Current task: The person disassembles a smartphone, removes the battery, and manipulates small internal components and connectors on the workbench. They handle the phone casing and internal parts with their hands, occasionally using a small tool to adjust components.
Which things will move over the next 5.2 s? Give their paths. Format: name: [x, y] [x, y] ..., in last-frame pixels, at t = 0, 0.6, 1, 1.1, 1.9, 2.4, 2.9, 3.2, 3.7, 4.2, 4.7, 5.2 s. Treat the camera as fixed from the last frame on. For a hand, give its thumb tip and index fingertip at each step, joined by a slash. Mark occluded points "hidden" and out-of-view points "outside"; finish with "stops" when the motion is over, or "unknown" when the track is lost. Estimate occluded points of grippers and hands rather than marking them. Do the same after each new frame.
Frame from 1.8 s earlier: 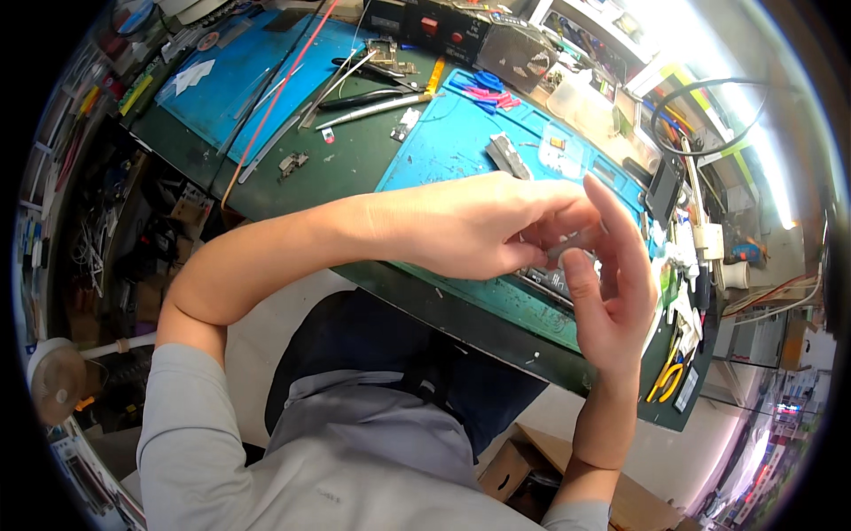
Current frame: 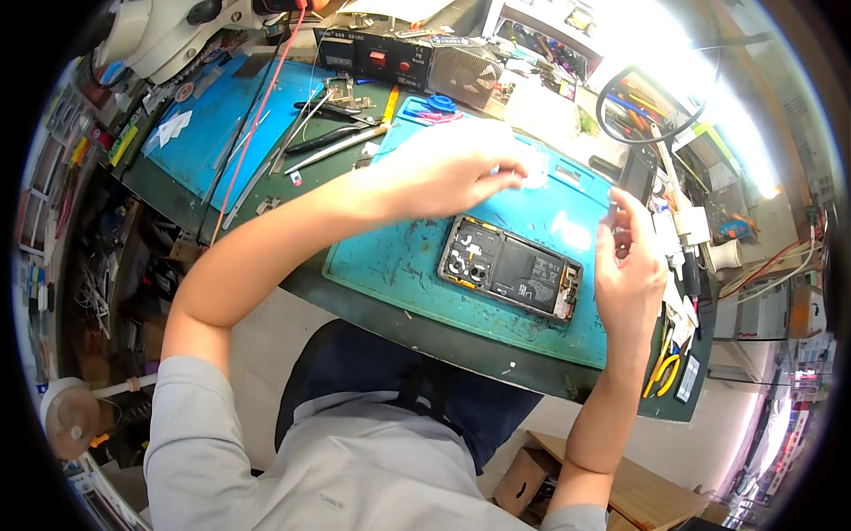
slim precision screwdriver: [621, 242] hidden hidden hidden [578, 243] [578, 243] [581, 261] [575, 216] [436, 210] [432, 219] [415, 227] [429, 226]
left hand: [508, 201]/[519, 173] [441, 287]/[502, 221] [439, 290]/[506, 224] [440, 290]/[507, 225] [441, 290]/[505, 216] [431, 304]/[498, 208] [444, 289]/[496, 193] [459, 222]/[481, 195] [462, 267]/[482, 264] [460, 272]/[475, 270] [486, 268]/[531, 199] [488, 269]/[526, 210]
right hand: [609, 234]/[620, 194] [558, 249]/[566, 211] [542, 262]/[550, 217] [537, 268]/[545, 218] [606, 250]/[616, 226] [581, 275]/[590, 248] [593, 241]/[602, 252] [623, 226]/[642, 191] [519, 241]/[523, 195] [494, 258]/[503, 222] [494, 252]/[487, 198] [504, 243]/[504, 180]

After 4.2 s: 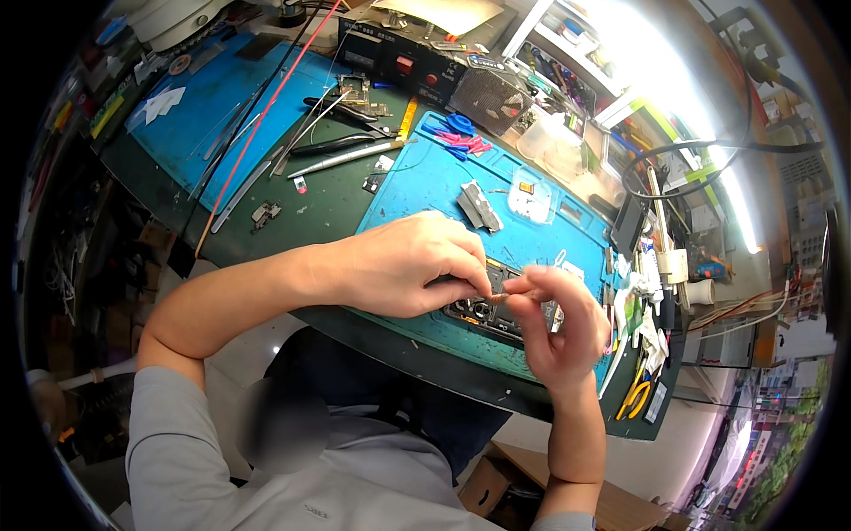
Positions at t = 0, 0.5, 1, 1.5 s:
slim precision screwdriver: [519, 293] [522, 313] [529, 308] [529, 306]
left hand: [467, 303]/[482, 301] [495, 302]/[545, 241] [497, 303]/[539, 250] [506, 310]/[534, 247]
right hand: [508, 296]/[526, 265] [511, 292]/[519, 245] [520, 282]/[536, 227] [503, 288]/[530, 228]

